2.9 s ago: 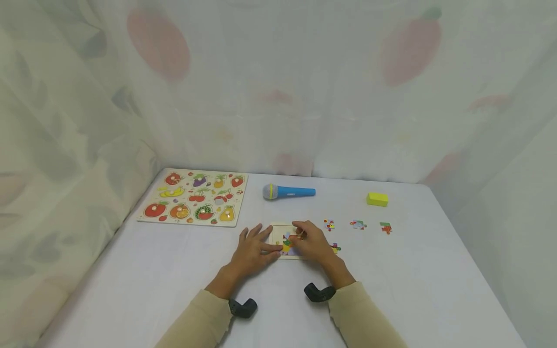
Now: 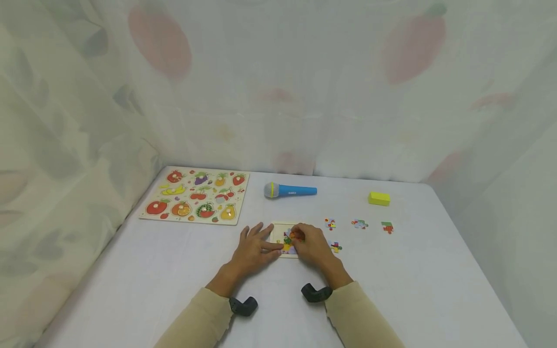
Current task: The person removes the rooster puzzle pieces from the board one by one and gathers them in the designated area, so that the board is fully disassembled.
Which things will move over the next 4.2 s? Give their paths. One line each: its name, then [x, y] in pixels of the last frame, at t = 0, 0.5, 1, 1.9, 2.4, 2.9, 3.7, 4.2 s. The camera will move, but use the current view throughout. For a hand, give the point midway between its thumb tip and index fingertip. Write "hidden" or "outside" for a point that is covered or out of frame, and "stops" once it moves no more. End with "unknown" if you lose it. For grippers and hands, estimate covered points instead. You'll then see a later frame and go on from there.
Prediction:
green and multicolored jigsaw piece: [289, 238] [289, 234] [304, 228] [361, 238] [366, 248] stops
right hand: [285, 238] [288, 231] [303, 226] [360, 235] [365, 244] [370, 241] [348, 220] [323, 219]

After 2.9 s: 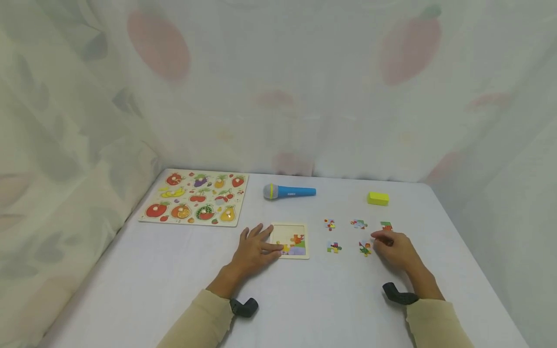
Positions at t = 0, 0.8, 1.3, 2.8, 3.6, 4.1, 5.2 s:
right hand: [369, 241] [347, 220] [322, 219] [294, 239] [294, 242] [295, 240] [296, 238]

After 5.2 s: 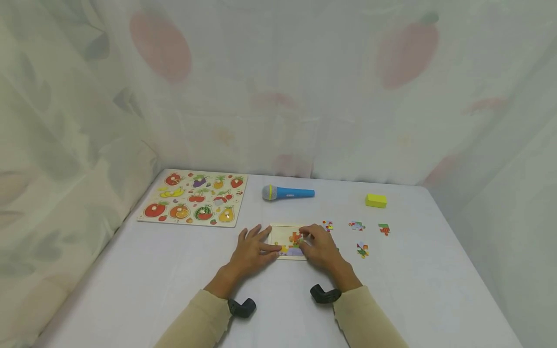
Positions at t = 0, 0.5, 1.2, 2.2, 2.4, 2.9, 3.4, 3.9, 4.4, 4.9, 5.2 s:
orange jigsaw piece: [297, 238] [300, 234] [317, 231] [359, 233] [368, 234] [384, 242] [384, 248] stops
right hand: [294, 239] [298, 234] [315, 233] [359, 235] [369, 238] [385, 245] [385, 251] [384, 252] [387, 251] stops

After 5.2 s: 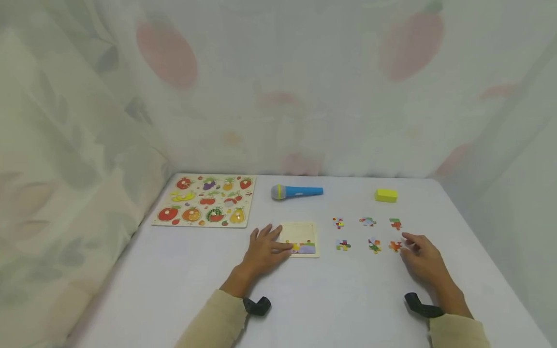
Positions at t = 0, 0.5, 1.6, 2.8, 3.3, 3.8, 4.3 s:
right hand: [400, 244] [399, 244] [379, 227] [319, 223] [300, 228] [289, 234] [285, 240]

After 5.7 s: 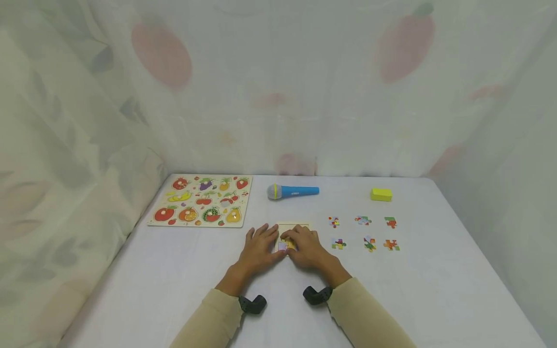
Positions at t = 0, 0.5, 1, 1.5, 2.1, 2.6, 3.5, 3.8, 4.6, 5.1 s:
purple corner jigsaw piece: [284, 246] [284, 246] [284, 246] [284, 246] [285, 245] [285, 242] [313, 235] [327, 242] [343, 268] [343, 270]
right hand: [278, 245] [280, 243] [280, 244] [279, 244] [279, 243] [281, 239] [313, 237] [327, 245] [342, 266] [342, 266]

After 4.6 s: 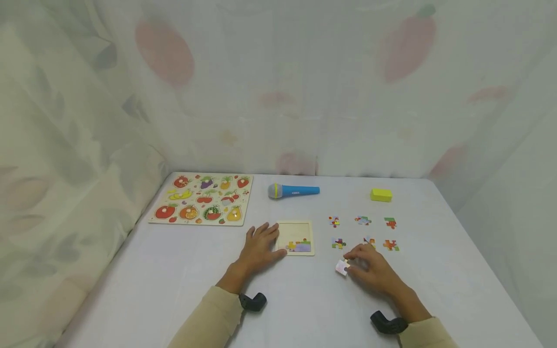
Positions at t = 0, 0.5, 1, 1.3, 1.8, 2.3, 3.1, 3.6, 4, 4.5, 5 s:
right hand: [342, 265] [341, 265] [339, 258] [330, 250] [310, 239] [295, 235] [290, 241] [290, 244] stops

